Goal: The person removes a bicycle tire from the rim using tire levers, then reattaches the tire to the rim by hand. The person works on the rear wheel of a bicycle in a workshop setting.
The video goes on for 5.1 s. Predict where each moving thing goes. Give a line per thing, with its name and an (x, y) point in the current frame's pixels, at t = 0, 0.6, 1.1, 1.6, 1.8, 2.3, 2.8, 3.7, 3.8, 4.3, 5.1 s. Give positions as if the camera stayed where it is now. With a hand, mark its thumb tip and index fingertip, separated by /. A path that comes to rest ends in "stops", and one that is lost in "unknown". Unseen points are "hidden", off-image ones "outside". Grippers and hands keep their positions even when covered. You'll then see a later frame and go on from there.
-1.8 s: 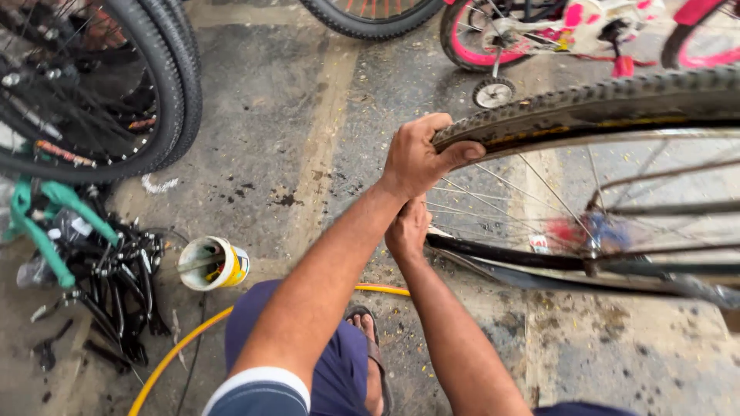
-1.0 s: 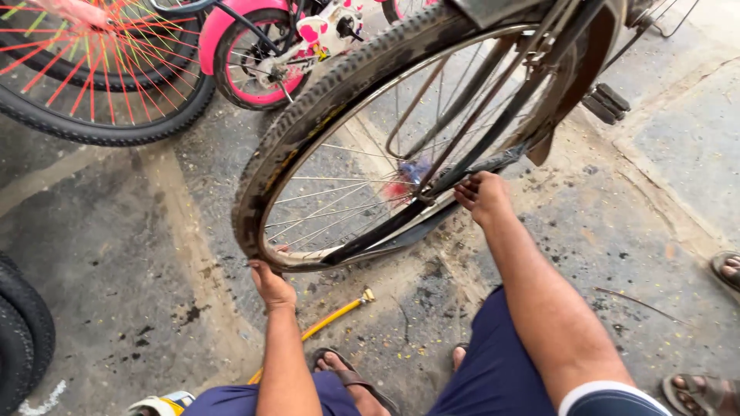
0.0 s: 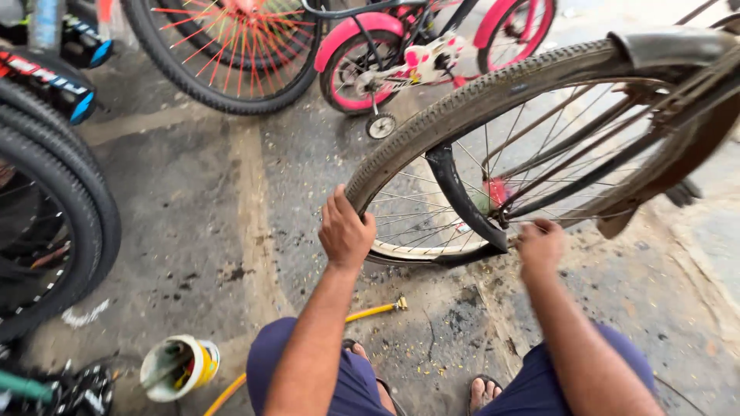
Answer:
bicycle wheel with worn tire: (509, 162) (517, 165) (503, 154) (507, 154) (504, 161) (510, 158) (486, 157) (498, 155) (499, 156) (518, 151) (519, 145)
black rubber inner tube: (462, 208) (417, 205) (398, 204) (414, 204) (414, 205) (420, 203) (403, 248) hidden hidden hidden (370, 229)
left hand: (363, 212)/(340, 185) (364, 207)/(346, 186) (355, 216)/(331, 190) (356, 224)/(331, 194) (351, 221)/(326, 194) (351, 217)/(324, 191) (356, 223)/(324, 181) (375, 167)/(362, 127) (398, 151)/(391, 104) (417, 111)/(413, 80) (499, 80)/(458, 52)
right hand: (522, 217)/(530, 213) (396, 178)/(397, 169) (400, 171)/(406, 161) (446, 181)/(419, 125) (433, 169)/(422, 129) (466, 149)/(446, 110) (367, 237)/(371, 217) (359, 240)/(346, 219) (362, 230)/(352, 211) (394, 191)/(381, 166) (384, 199)/(382, 196)

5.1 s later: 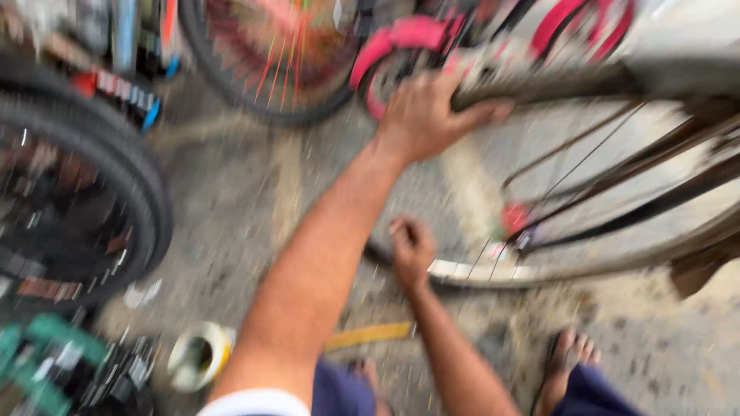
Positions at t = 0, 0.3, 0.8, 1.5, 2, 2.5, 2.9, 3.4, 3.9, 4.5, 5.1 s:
bicycle wheel with worn tire: (532, 185) (511, 200) (510, 219) (502, 215) (492, 207) (495, 197) (489, 185) (490, 186) (517, 198) (507, 222) (511, 228)
black rubber inner tube: (379, 254) (409, 273) (407, 273) (394, 282) (390, 284) (420, 283) hidden hidden hidden hidden hidden
left hand: (506, 112)/(468, 78) (392, 237)/(394, 218) (360, 255)/(372, 246) (357, 267)/(359, 263) (356, 269)/(356, 261) (356, 262)/(355, 251) (369, 216)/(345, 198) (382, 173)/(370, 181) (345, 223)/(357, 218) (391, 200)/(385, 198) (419, 188)/(417, 149)
right hand: (397, 224)/(395, 220) (431, 272)/(442, 268) (434, 288)/(442, 274) (411, 295)/(410, 287) (400, 311)/(385, 279) (370, 306)/(362, 267) (361, 269)/(353, 254) (348, 235)/(350, 219) (437, 283)/(445, 271) (675, 210)/(618, 227) (471, 279)/(498, 243)

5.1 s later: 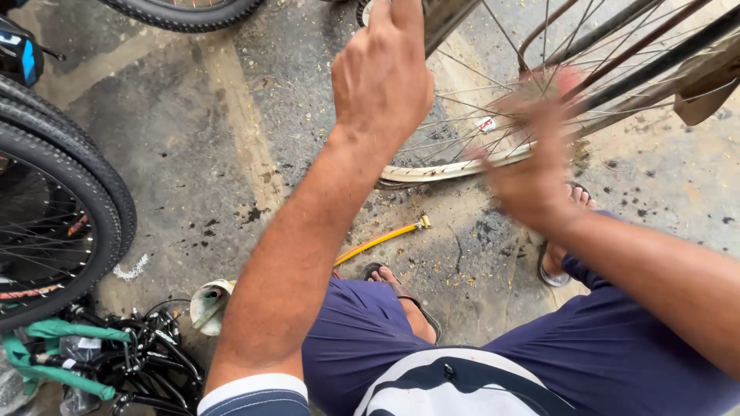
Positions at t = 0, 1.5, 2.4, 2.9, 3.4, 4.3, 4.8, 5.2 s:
bicycle wheel with worn tire: (526, 75) (484, 122) (484, 122) (484, 122) (484, 122) (522, 58) stops
red-handled tire lever: hidden hidden (364, 280) (357, 269) (360, 248) (388, 120) (381, 140) (350, 176)
left hand: (407, 55)/outside (286, 227)/(259, 211) (347, 340)/(344, 341) (360, 270)/(360, 273) (339, 265)/(341, 259) (395, 71)/(381, 15) (395, 79)/(378, 43) (390, 76)/(381, 40)
right hand: (483, 149)/(511, 98) (469, 264)/(465, 246) (489, 255)/(491, 237) (498, 270)/(497, 251) (384, 200)/(360, 218) (385, 120)/(380, 130) (379, 126)/(363, 141) (356, 118)/(343, 137)

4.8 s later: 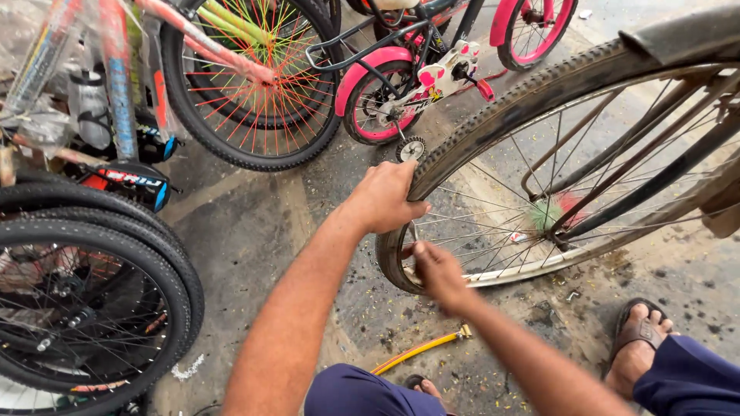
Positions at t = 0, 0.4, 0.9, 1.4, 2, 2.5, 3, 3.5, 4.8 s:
bicycle wheel with worn tire: (549, 179) (551, 176) (549, 169) (553, 186) (555, 197) (552, 195) (567, 203) stops
red-handled tire lever: (419, 257) (390, 290) (403, 310) (402, 296) (421, 269) (355, 301) (424, 287) (401, 332) (421, 288)
left hand: (427, 209)/(412, 183) (422, 207)/(414, 181) (432, 210)/(417, 176) (406, 245)/(396, 224) (407, 251)/(393, 235) (405, 274)/(404, 256) (395, 267)/(398, 254) (391, 258)/(402, 253) (388, 258)/(404, 256)
right hand: (416, 244)/(403, 257) (396, 239)/(384, 255) (405, 278)/(397, 281) (398, 270)/(394, 286) (415, 270)/(418, 272) (368, 273)/(358, 282) (428, 290)/(430, 289) (400, 302)/(394, 311) (418, 296)/(424, 300)

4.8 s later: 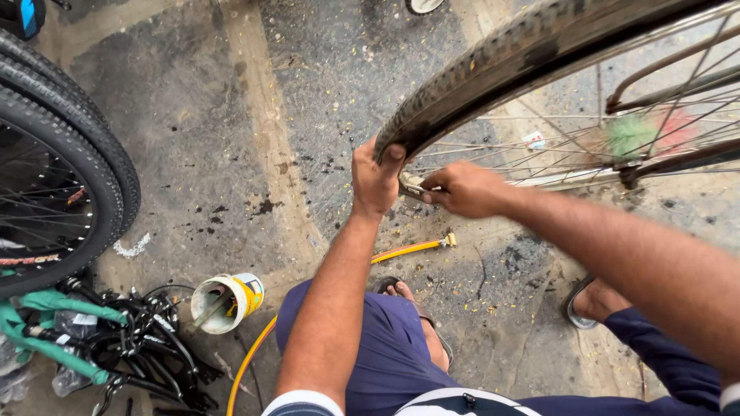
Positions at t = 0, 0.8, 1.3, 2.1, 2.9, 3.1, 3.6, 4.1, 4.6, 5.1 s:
bicycle wheel with worn tire: (584, 98) (582, 105) (590, 114) (583, 130) (503, 193) (488, 200) (566, 141) (600, 142) (594, 131) (590, 127)
red-handled tire lever: (428, 192) (399, 220) (434, 196) hidden (448, 342) stops
left hand: (395, 151)/(410, 146) (421, 155)/(416, 151) (406, 174)/(400, 169) (464, 167)/(429, 159) (385, 175)/(402, 164) (400, 198)/(388, 171) (410, 195)/(387, 181) (424, 203)/(396, 166) (411, 207)/(394, 179) (414, 205)/(396, 178)
right hand: (418, 197)/(422, 201) (391, 214)/(394, 201) (439, 206)/(447, 202) (389, 226)/(393, 218) (472, 317)/(468, 308) (496, 301)/(490, 295) (457, 288)/(452, 280) (440, 197)/(439, 188) (437, 190)/(437, 182) (427, 194)/(425, 184)

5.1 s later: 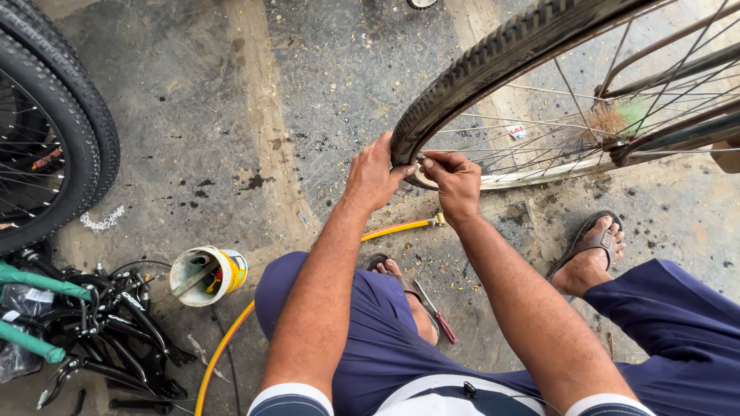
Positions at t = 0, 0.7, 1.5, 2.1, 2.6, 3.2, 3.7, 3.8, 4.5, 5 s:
bicycle wheel with worn tire: (578, 92) (578, 97) (581, 99) (573, 94) (578, 106) (577, 98) (573, 94) (576, 94) (579, 92) (560, 133)
left hand: (412, 170)/(396, 143) (403, 172)/(397, 143) (429, 161)/(398, 153) (424, 178)/(402, 138) (422, 175)/(394, 163) (417, 180)/(402, 149) (402, 173)/(397, 157) stops
right hand: (425, 159)/(424, 150) (427, 160)/(424, 151) (443, 172)/(444, 168) (422, 158)/(418, 156) (444, 172)/(444, 169) (418, 161)/(415, 163) (426, 161)/(425, 153) (434, 168)/(438, 157) (432, 162)/(429, 162) (419, 155)/(416, 175)

